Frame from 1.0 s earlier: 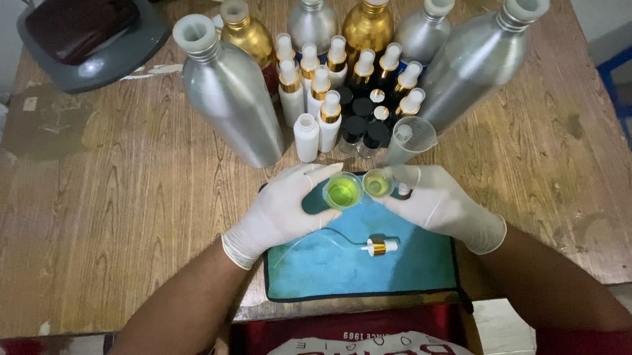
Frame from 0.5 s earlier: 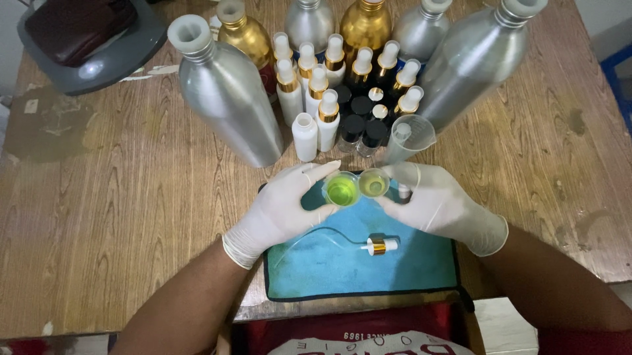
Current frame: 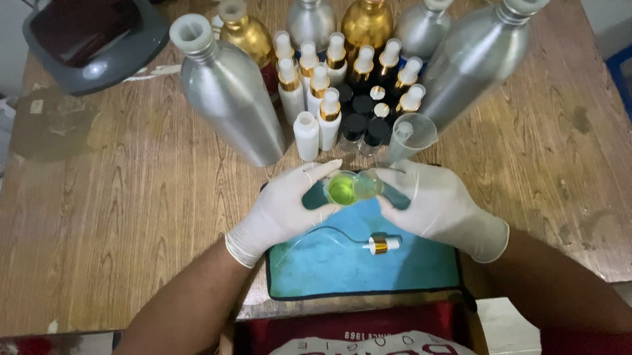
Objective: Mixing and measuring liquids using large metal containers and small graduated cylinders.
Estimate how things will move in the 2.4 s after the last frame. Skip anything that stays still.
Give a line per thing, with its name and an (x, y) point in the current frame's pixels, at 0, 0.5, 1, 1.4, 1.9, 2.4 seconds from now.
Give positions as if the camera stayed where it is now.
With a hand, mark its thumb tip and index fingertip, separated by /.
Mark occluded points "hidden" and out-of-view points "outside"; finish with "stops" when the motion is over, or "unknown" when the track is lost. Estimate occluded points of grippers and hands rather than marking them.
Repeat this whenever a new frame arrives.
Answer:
small clear plastic measuring cup: (367, 184) (359, 187) (359, 188) (359, 189) (383, 186) (383, 189)
right hand: (380, 200)/(371, 172) (379, 201)/(370, 175) (382, 203)/(364, 179) (379, 202)/(368, 176) (380, 209)/(373, 191) (381, 205)/(377, 188)

